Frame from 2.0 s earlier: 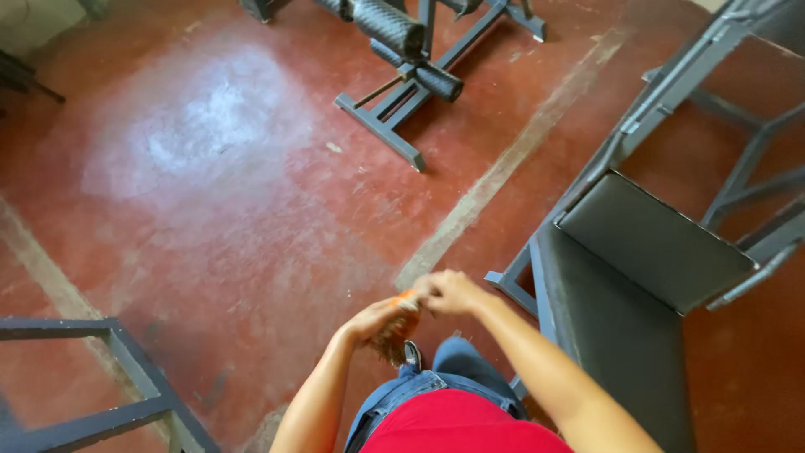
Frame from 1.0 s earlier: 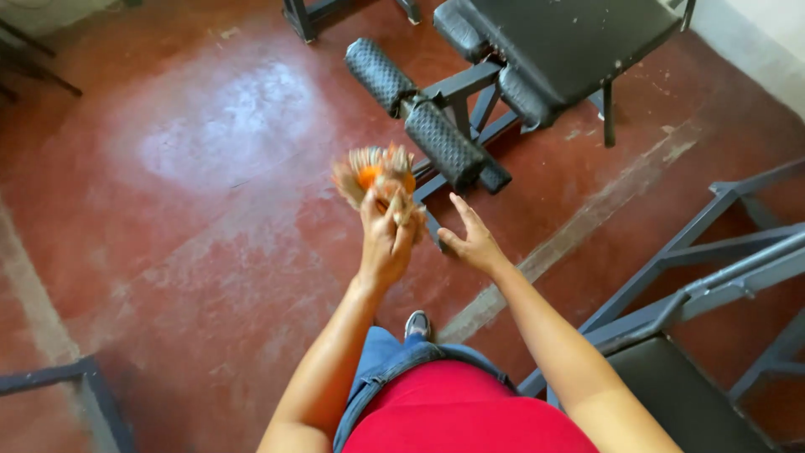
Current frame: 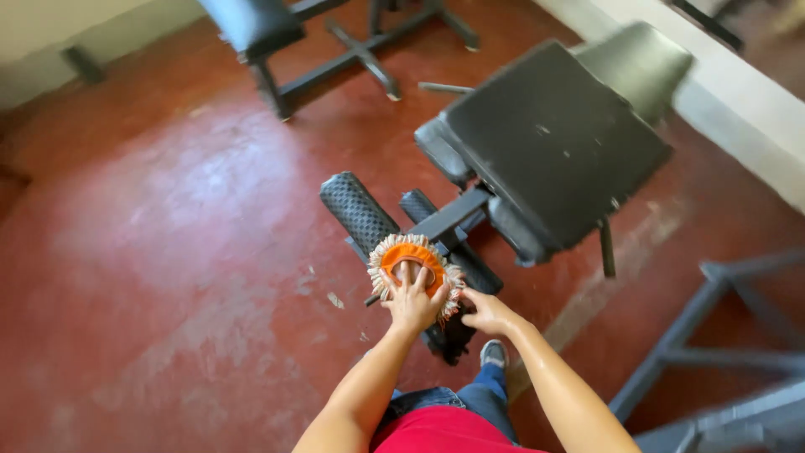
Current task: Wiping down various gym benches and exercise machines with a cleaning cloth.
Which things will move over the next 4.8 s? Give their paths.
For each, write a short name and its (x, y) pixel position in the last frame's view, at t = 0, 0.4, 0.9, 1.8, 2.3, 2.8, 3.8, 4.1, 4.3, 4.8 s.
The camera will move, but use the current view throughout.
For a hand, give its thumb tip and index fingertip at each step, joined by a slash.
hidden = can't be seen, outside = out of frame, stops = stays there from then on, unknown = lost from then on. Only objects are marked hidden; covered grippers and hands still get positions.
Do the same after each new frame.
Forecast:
orange and beige fringed mop-head cloth: (414, 271) (428, 274) (452, 300) (421, 283) (416, 294) (423, 289) (416, 281) (400, 269) (415, 306) (421, 335)
left hand: (450, 286)/(428, 271) (461, 276)/(431, 275) (489, 300)/(456, 297) (448, 272)/(410, 285) (431, 283)/(409, 296) (460, 291)/(434, 288) (451, 285)/(421, 280) (405, 253)/(398, 267) (400, 290)/(415, 289) (420, 316)/(436, 329)
right hand: (459, 323)/(454, 297) (496, 300)/(470, 269) (480, 259)/(464, 258) (468, 282)/(452, 274) (458, 271)/(438, 266) (459, 250)/(447, 260) (441, 258)/(441, 295) (424, 285)/(436, 268) (424, 295)/(445, 267) (427, 264)/(437, 239)

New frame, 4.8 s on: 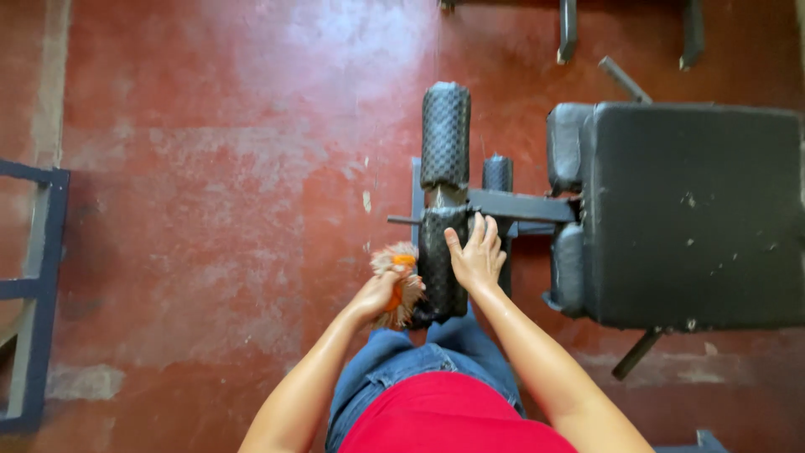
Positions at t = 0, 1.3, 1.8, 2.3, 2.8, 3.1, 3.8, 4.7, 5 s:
orange and beige fringed mop-head cloth: (396, 283) (410, 155) (438, 109) (428, 117) (441, 92) (446, 125) (460, 202) (537, 212) (489, 205)
left hand: (409, 267)/(413, 289) (424, 131)/(429, 151) (460, 137)/(458, 119) (444, 150)/(437, 137) (468, 126)/(463, 111) (461, 148)/(451, 143) (455, 255)/(460, 223) (455, 273)/(427, 219) (456, 272)/(427, 218)
right hand: (450, 229)/(477, 215) (424, 198)/(447, 152) (425, 200)/(450, 172) (426, 205)/(455, 176) (437, 202)/(437, 183) (437, 225)/(447, 198) (470, 214)/(463, 206) (512, 204)/(526, 203) (457, 200)/(457, 194)

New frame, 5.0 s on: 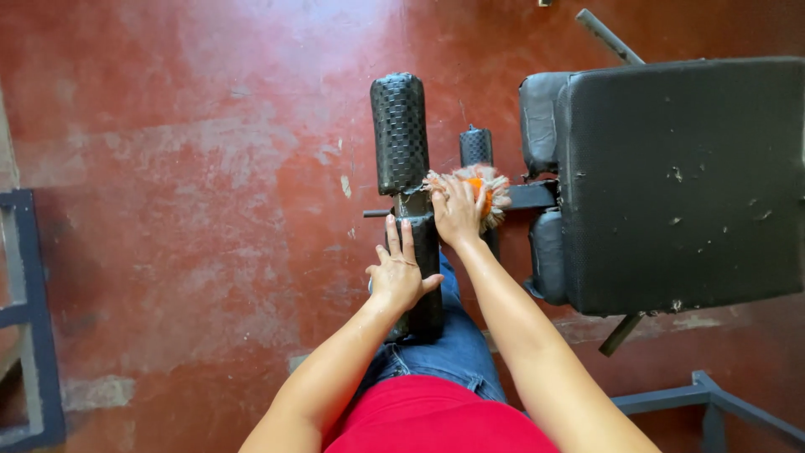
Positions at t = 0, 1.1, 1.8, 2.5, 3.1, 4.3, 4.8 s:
orange and beige fringed mop-head cloth: (472, 194) (534, 197) (461, 205) (407, 230) (368, 86) (381, 130) (398, 148)
left hand: (439, 279)/(402, 222) (445, 276)/(413, 215) (392, 233)/(403, 221) (397, 273)/(397, 238) (413, 124)/(416, 100) (394, 93)/(394, 117) (422, 175)/(421, 153)
right hand: (435, 194)/(436, 185) (494, 178)/(535, 173) (428, 226)/(442, 206) (383, 266)/(393, 260) (424, 184)/(439, 160) (399, 222)/(426, 165) (408, 232)/(433, 181)

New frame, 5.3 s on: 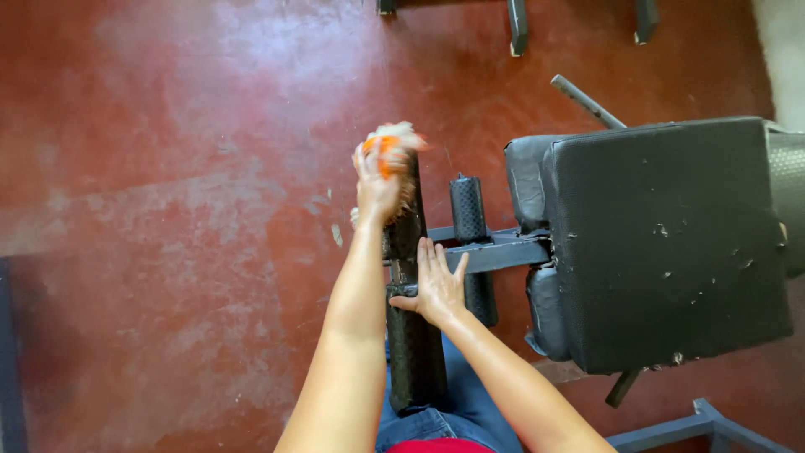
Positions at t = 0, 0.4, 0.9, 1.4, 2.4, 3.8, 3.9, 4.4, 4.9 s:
orange and beige fringed mop-head cloth: (390, 164) (360, 255) (352, 248) (381, 173) (389, 200) (311, 412) (323, 409) (408, 360) (391, 388)
left hand: (398, 171)/(381, 144) (338, 236)/(359, 243) (376, 263)/(387, 275) (417, 199)/(366, 156) (421, 223)/(416, 194) (297, 405)/(316, 412) (314, 400)/(339, 406) (430, 394)/(425, 363) (388, 338)/(407, 344)
right hand: (392, 303)/(422, 241) (401, 238)/(428, 203) (410, 253)/(436, 217) (385, 300)/(414, 225) (378, 297)/(416, 231) (393, 381)/(416, 334) (400, 379)/(422, 334) (431, 341)/(437, 314) (432, 345)/(443, 313)

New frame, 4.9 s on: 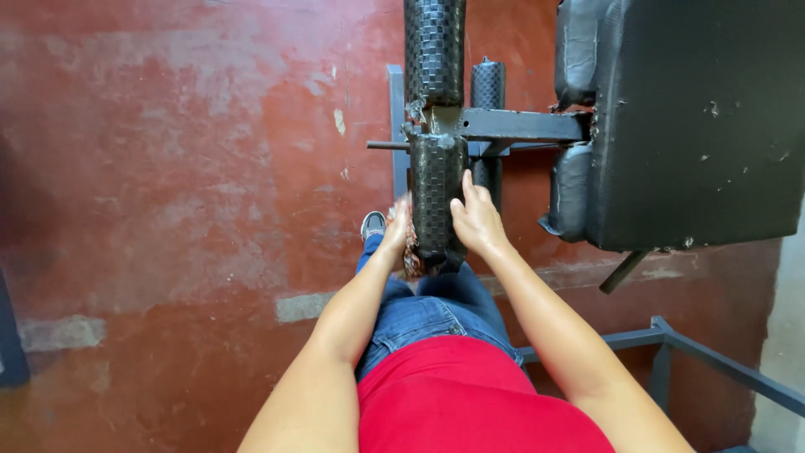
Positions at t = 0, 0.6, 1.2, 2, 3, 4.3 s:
orange and beige fringed mop-head cloth: (407, 242) (399, 206) (431, 162) (493, 202) (517, 116) (497, 126)
left hand: (411, 185)/(424, 206) (403, 170)/(409, 185) (464, 198)/(463, 163) (465, 206)/(484, 205) (528, 149)/(550, 122) (511, 151)/(512, 125)
right hand: (453, 201)/(466, 174) (424, 216)/(462, 175) (450, 200)/(454, 196) (501, 202)/(495, 193) (573, 189)/(563, 149) (572, 192)/(565, 146)

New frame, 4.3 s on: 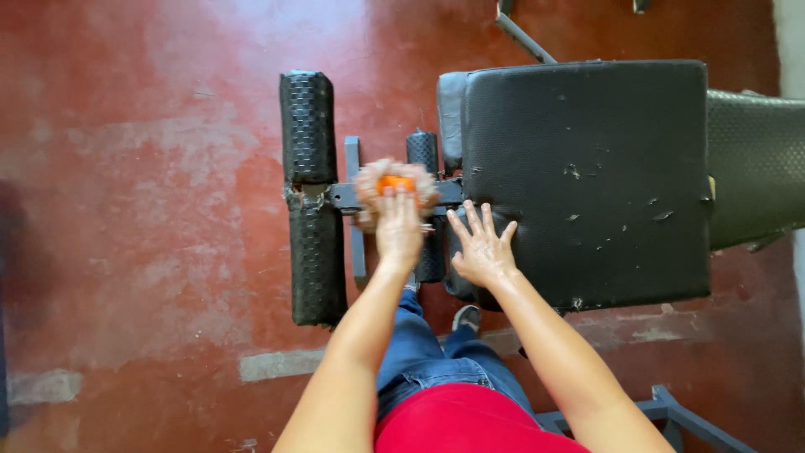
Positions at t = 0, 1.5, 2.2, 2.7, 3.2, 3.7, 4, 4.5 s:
orange and beige fringed mop-head cloth: (395, 194) (518, 203) (626, 161) (541, 160) (611, 271) (513, 229) (643, 242) (612, 92)
left hand: (412, 216)/(408, 193) (571, 216)/(532, 188) (642, 195)/(647, 179) (595, 163)/(549, 138) (633, 302)/(637, 271) (551, 234)/(542, 208) (669, 262)/(673, 235) (648, 109)/(639, 84)
right hand: (461, 256)/(451, 212) (586, 261)/(592, 216) (619, 235)/(613, 225) (645, 205)/(632, 178) (609, 227)/(594, 198) (608, 214)/(596, 184) (612, 186)/(590, 169) (679, 112)/(658, 90)

